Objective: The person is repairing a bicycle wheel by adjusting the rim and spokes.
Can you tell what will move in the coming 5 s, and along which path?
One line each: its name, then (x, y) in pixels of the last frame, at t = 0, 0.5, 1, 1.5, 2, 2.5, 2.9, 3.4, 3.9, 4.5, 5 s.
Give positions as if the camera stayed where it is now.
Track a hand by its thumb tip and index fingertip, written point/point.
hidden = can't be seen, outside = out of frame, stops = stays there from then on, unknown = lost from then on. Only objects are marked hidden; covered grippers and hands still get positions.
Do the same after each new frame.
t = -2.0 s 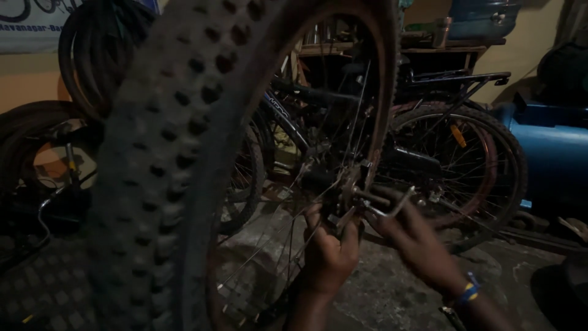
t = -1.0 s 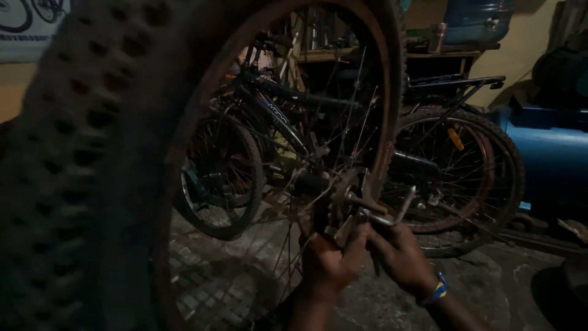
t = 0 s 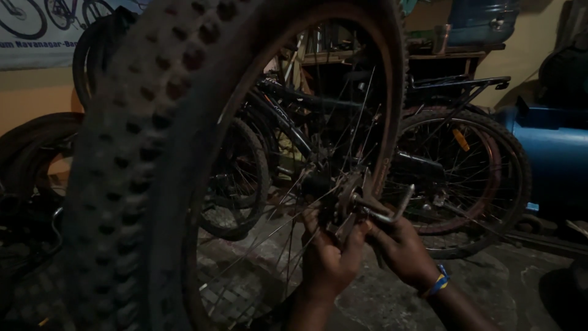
bicycle wheel with knobby tire and orange rim: (262, 170) (256, 181) (253, 181) (251, 194) (225, 194) (235, 182) (260, 182) (265, 186) (293, 181) (285, 188) (278, 188)
long-handled freewheel tool with L-shaped screw: (356, 216) (344, 212) (343, 212) (352, 221) (343, 213) (335, 213) (346, 212) (342, 215) (363, 216) stops
left hand: (362, 226)/(343, 203) (335, 218)/(311, 198) (336, 216)/(315, 195) (349, 221)/(322, 194) (337, 211)/(308, 176) (328, 209)/(300, 179) (337, 212)/(322, 194) (334, 207)/(327, 212) (319, 211)/(322, 197) (356, 220)/(347, 202) (355, 215)/(336, 194)
right hand: (367, 225)/(361, 208) (373, 221)/(398, 173) (365, 218)/(366, 233) (382, 221)/(387, 208) (367, 215)/(384, 213) (348, 251)/(368, 220) (380, 182)/(379, 180) (367, 206)/(366, 177) (373, 216)/(371, 211) (375, 216)/(379, 192) (383, 230)/(384, 236)

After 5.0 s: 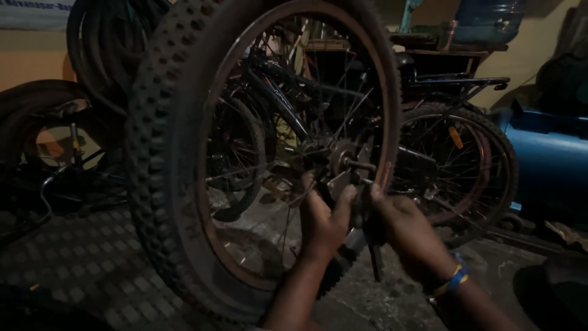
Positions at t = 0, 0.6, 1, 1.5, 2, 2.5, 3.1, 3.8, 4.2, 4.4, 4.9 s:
bicycle wheel with knobby tire and orange rim: (276, 156) (274, 155) (277, 154) (277, 152) (279, 153) (286, 160) (299, 187) (292, 233) (315, 220) (310, 222) (317, 223)
long-handled freewheel tool with L-shaped screw: (358, 191) (356, 190) (356, 188) (356, 186) (354, 187) (356, 191) (325, 226) (308, 265) (313, 253) (311, 255) (320, 260)
left hand: (351, 185)/(333, 166) (353, 187)/(335, 164) (351, 187)/(335, 166) (353, 184)/(330, 162) (349, 183)/(331, 157) (354, 186)/(331, 165) (328, 214)/(315, 205) (315, 237)/(309, 227) (299, 197)/(279, 176) (304, 198)/(282, 176) (317, 197)/(297, 178)
right hand: (376, 205)/(377, 212) (394, 164)/(386, 180) (376, 191)/(389, 202) (380, 191)/(382, 216) (377, 219)/(379, 189) (377, 172)/(384, 179) (359, 227)/(345, 210) (327, 270)/(327, 258) (330, 259)/(333, 248) (332, 258)/(338, 243) (334, 265)/(339, 264)

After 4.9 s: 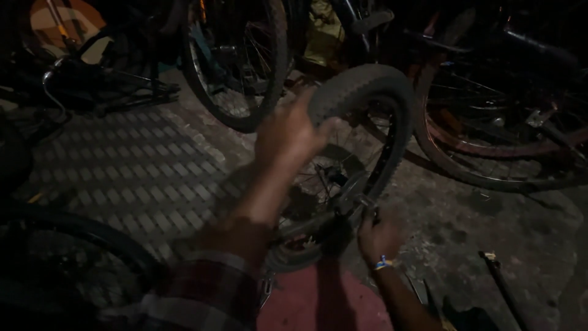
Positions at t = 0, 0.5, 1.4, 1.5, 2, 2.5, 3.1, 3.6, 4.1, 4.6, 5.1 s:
bicycle wheel with knobby tire and orange rim: (335, 165) (338, 158) (340, 151) (340, 150) (329, 167) (308, 191) (299, 216) (293, 213) (301, 181) (313, 182) (368, 151)
long-handled freewheel tool with L-shaped screw: (347, 202) (342, 195) (345, 199) (343, 194) (333, 201) (350, 219) (343, 234) (338, 236) (345, 205) (350, 201) (422, 187)
left hand: (339, 124)/(309, 88) (336, 115)/(303, 76) (328, 108)/(301, 76) (324, 106)/(297, 76) (317, 119)/(281, 90) (338, 144)/(269, 81) (318, 162)/(269, 87) (301, 143)/(253, 84) (299, 119)/(268, 80) (313, 99)/(276, 79) (363, 68)/(318, 67)
right hand: (365, 211)/(373, 210) (364, 210)/(370, 194) (361, 219)/(355, 208) (356, 217)/(353, 206) (356, 206)/(351, 197) (326, 243)/(343, 235) (328, 287)/(351, 267) (367, 236)/(366, 218) (364, 199)/(355, 197) (369, 179)/(371, 162) (410, 188)/(395, 174)

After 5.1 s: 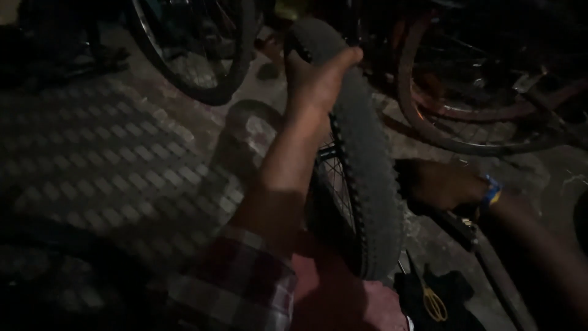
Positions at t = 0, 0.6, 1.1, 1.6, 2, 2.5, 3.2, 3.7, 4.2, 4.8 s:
bicycle wheel with knobby tire and orange rim: (354, 152) (332, 117) (366, 165) (359, 141) (373, 119) (335, 151) (335, 151) (350, 102) (356, 150) (347, 143)
long-handled freewheel tool with L-shaped screw: (409, 188) (374, 196) (402, 256) (402, 224) (407, 211) (380, 233) (381, 224) (366, 285) (400, 246) (377, 227)
left hand: (351, 55)/(294, 47) (360, 89)/(281, 59) (383, 118)/(296, 65) (365, 101)/(305, 63) (387, 55)/(334, 33) (349, 86)/(289, 80) (331, 104)/(291, 104) (354, 63)/(301, 18) (350, 85)/(319, 99) (355, 93)/(324, 105)
right hand: (398, 192)/(380, 172) (397, 240)/(390, 230) outside/(446, 309) (447, 293)/(449, 292) (442, 277)/(445, 278) (402, 282)/(405, 272) (418, 276)/(422, 263) outside/(384, 312) (435, 292)/(444, 298) (416, 286)/(416, 279)

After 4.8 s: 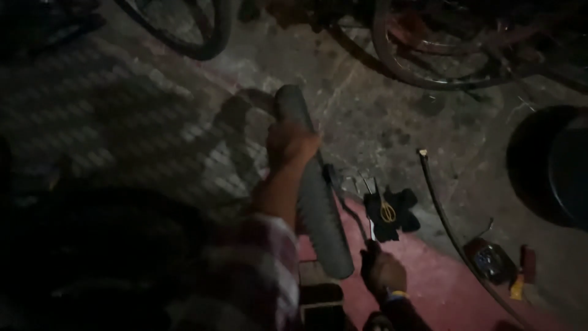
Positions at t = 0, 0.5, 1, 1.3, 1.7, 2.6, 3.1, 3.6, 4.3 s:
bicycle wheel with knobby tire and orange rim: (314, 182) (313, 161) (278, 165) (276, 196) (279, 224) (293, 271) (304, 259) (309, 252) (306, 276)
long-handled freewheel tool with L-shaped screw: (347, 207) (342, 184) (333, 188) (329, 191) (332, 214) (335, 281) (336, 240) (343, 226) (347, 244)
left hand: (319, 143)/(297, 144) (302, 113)/(282, 110) (257, 98)/(247, 64) (267, 127)/(232, 105) (248, 155)/(214, 137) (260, 262)/(216, 215) (264, 265)/(234, 226) (276, 283)/(241, 247) outside
right hand: (365, 256)/(369, 247) (356, 242)/(359, 239) unknown

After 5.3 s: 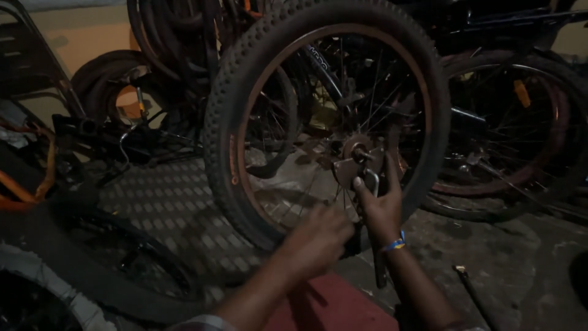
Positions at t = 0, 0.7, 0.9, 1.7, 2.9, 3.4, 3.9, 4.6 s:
bicycle wheel with knobby tire and orange rim: (329, 129) (336, 131) (333, 138) (334, 137) (336, 138) (340, 138) (324, 150) (322, 155)
long-handled freewheel tool with L-shaped screw: (366, 177) (357, 171) (353, 171) (354, 170) (356, 170) (356, 172) (345, 176) (342, 179)
left hand: (336, 239)/(347, 225) (263, 183)/(254, 164) (312, 221)/(326, 200) (317, 205)/(322, 183) (300, 219)/(311, 205) (292, 245)/(302, 220) (240, 183)/(195, 177) (211, 172)/(170, 175)
right hand: (355, 180)/(385, 151) (352, 181)/(380, 143) (350, 179)/(377, 145) (351, 179)/(378, 145) (350, 178)/(379, 150) (351, 179)/(379, 147) (339, 184)/(368, 157) (339, 186)/(367, 162)

